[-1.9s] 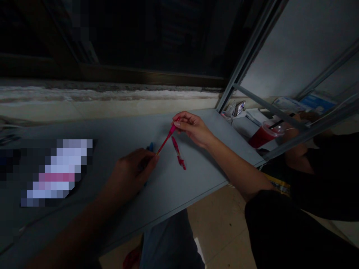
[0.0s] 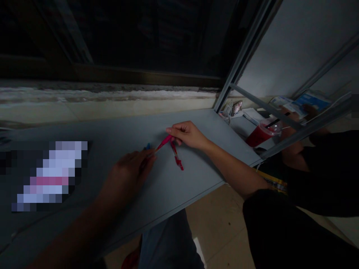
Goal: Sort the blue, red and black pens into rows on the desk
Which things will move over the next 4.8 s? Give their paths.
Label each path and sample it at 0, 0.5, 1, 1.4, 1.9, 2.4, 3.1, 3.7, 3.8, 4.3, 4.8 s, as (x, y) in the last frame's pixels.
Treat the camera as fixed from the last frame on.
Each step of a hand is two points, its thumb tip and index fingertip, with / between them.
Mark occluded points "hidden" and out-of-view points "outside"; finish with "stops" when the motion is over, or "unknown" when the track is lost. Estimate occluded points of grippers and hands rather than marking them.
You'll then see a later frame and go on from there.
red pen: (157, 148) (159, 148) (166, 155) (165, 156) (167, 157) (167, 158) (171, 158) stops
blue pen: (148, 148) (148, 148) (148, 148) (148, 148) (148, 148) (148, 148) (146, 158) (145, 162) (144, 162) (158, 161) (158, 152)
left hand: (156, 159)/(155, 153) (159, 164)/(162, 151) (168, 178)/(171, 173) (169, 178)/(171, 171) (171, 180)/(173, 171) (169, 178)/(175, 172) (157, 163)/(150, 165) (148, 164)/(142, 164) (146, 165)/(140, 166) (159, 166)/(159, 160) (154, 162)/(154, 165)
right hand: (163, 130)/(173, 141) (163, 129)/(178, 139) (160, 138)/(172, 147) (159, 140)/(170, 148) (158, 142)/(171, 148) (158, 143)/(171, 149) (162, 142)/(176, 148) (164, 155)/(170, 150) (163, 153)/(170, 149) (158, 147)/(177, 156) (162, 156)/(168, 150)

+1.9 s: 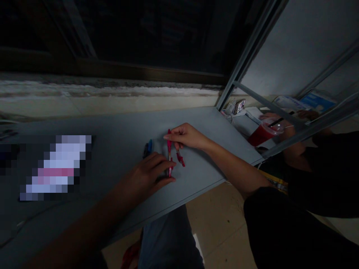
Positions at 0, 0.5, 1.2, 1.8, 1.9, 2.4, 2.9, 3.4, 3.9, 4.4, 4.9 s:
blue pen: (150, 147) (150, 147) (148, 153) (148, 157) (147, 157) (161, 156) (161, 148) (156, 149) (156, 144) (157, 143) (153, 147)
left hand: (172, 176)/(175, 168) (171, 174)/(176, 168) (158, 159)/(151, 161) (149, 160)/(144, 160) (148, 160)/(142, 162) (161, 162)/(161, 156) (156, 158)/(155, 161) (154, 155)/(152, 161) (154, 155)/(151, 153) (155, 155)/(151, 158) (155, 153)/(153, 152)
right hand: (160, 138)/(172, 145) (160, 139)/(172, 146) (163, 138)/(178, 145) (166, 151)/(172, 146) (164, 150)/(171, 146) (160, 143)/(178, 152) (164, 152)/(170, 146) (164, 141)/(168, 138) (167, 140)/(169, 130) (170, 125)/(173, 118) (163, 137)/(169, 139)

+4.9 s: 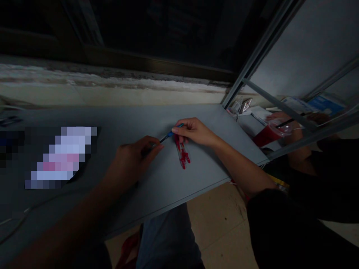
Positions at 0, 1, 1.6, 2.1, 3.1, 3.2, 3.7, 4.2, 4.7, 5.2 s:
blue pen: (162, 140) (160, 142) (172, 149) (173, 154) (174, 155) (174, 157) (177, 153) (173, 152) (171, 144) (172, 145)
left hand: (162, 147)/(159, 146) (160, 148)/(157, 146) (174, 172)/(178, 161) (179, 181)/(176, 172) (181, 182)/(176, 174) (183, 185)/(178, 173) (178, 175)/(178, 173) (176, 171)/(174, 168) (171, 164)/(173, 157) (172, 165)/(176, 156)
right hand: (171, 131)/(176, 134) (174, 130)/(179, 134) (173, 124)/(184, 134) (168, 130)/(183, 140) (167, 136)/(181, 143) (167, 136)/(181, 143) (167, 133)/(183, 140) (170, 132)/(182, 139) (173, 140)/(179, 138) (173, 140)/(179, 138)

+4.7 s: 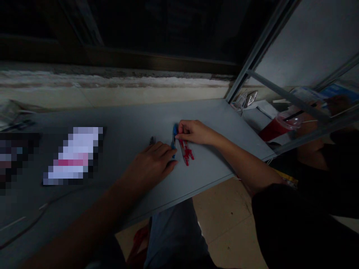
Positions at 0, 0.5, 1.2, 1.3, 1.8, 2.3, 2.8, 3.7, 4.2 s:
blue pen: (174, 141) (174, 143) (177, 146) (177, 146) (176, 146) (177, 146) (175, 149) stops
black pen: (152, 142) (152, 142) (152, 142) (152, 142) (152, 142) (152, 142) (161, 141) (176, 141) (166, 137)
left hand: (174, 161)/(176, 154) (175, 162)/(179, 153) (184, 167)/(186, 159) (183, 166)/(185, 159) (182, 165)/(187, 156) (181, 166)/(188, 158) (169, 152)/(167, 143) (171, 152)/(169, 147) (159, 141)/(159, 152)
right hand: (175, 137)/(181, 135) (175, 137)/(182, 135) (185, 139)/(184, 139) (185, 140)/(183, 139) (184, 139)/(179, 134) (183, 139)/(177, 134) (181, 135)/(177, 132) (171, 126)/(191, 139) (172, 137)/(178, 135)

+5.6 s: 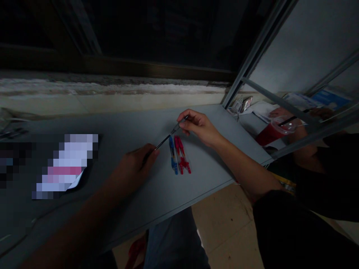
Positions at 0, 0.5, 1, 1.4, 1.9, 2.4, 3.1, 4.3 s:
black pen: (164, 140) (161, 143) (161, 146) (161, 146) (173, 148) (175, 155) (176, 155) (158, 156)
left hand: (160, 151)/(158, 156) (159, 151)/(159, 153) (160, 152)/(159, 154) (160, 150)/(159, 152) (173, 172)/(178, 155) (176, 180)/(180, 175) (177, 179)/(183, 176) (165, 173)/(167, 173)
right hand: (176, 126)/(178, 123) (171, 139)/(177, 139) (170, 138)/(179, 143) (172, 140)/(180, 145) (172, 127)/(181, 138) (168, 137)/(180, 144) (167, 139)/(181, 145) (176, 141)/(184, 144)

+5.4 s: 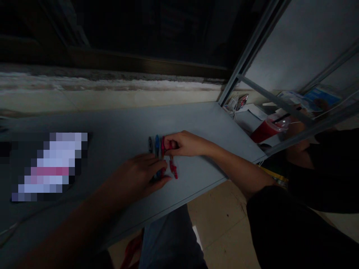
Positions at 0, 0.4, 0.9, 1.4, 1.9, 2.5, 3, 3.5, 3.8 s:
red pen: (172, 161) (169, 147) (166, 139) (167, 148) (168, 148) (158, 143) (154, 141) (154, 145) (155, 146)
black pen: (151, 151) (151, 160) stops
left hand: (166, 176)/(163, 172) (167, 169)/(164, 157) (156, 155)/(157, 144) (159, 159)/(160, 147) (162, 160)/(160, 160) (150, 148)/(153, 153) (148, 145)/(153, 148) (147, 143)/(158, 147) (147, 142)/(158, 145)
right hand: (167, 154)/(170, 151) (163, 142)/(173, 132) (161, 131)/(174, 137) (163, 123)/(183, 142) (161, 130)/(184, 141) (163, 134)/(172, 138) (164, 139)/(167, 133) (164, 137)/(169, 131) (164, 136)/(170, 135)

